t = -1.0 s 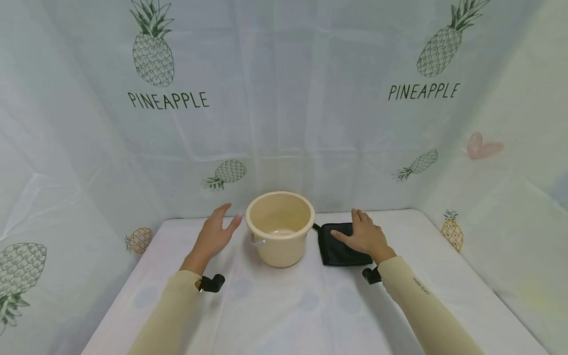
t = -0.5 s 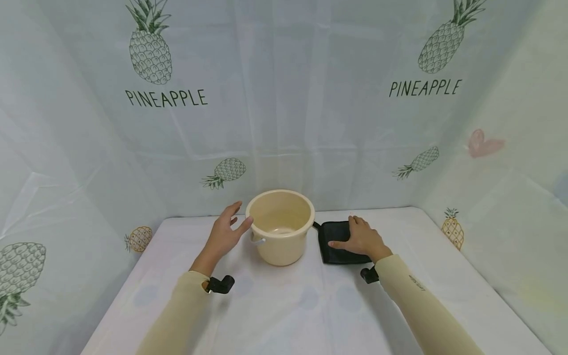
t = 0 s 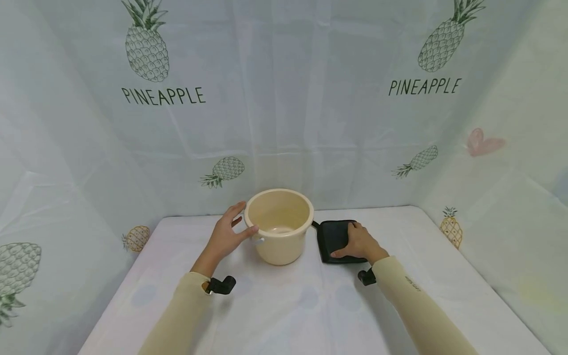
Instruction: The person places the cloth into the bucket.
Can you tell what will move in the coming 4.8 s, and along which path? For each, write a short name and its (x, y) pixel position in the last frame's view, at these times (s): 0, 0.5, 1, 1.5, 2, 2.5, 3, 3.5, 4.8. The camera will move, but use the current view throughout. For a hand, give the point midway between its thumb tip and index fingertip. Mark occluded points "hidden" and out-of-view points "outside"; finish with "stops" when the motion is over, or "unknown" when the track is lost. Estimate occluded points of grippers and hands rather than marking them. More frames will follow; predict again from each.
black folded cloth: (340, 242) (340, 242) (339, 241) (338, 241) (336, 241) (338, 236) (342, 222) (344, 204) (333, 184)
right hand: (345, 242) (346, 246) (346, 247) (345, 247) (347, 245) (349, 240) (353, 224) (356, 206) (345, 184)

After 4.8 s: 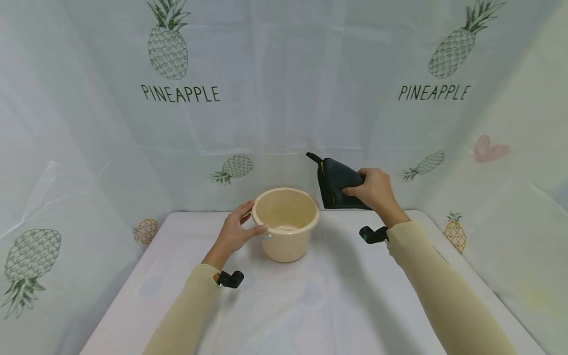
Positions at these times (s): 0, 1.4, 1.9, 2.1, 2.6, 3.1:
black folded cloth: (342, 184) (288, 193) (285, 208) (282, 214) (282, 223) (283, 227)
right hand: (353, 185) (296, 191) (291, 201) (290, 207) (284, 219) (284, 219)

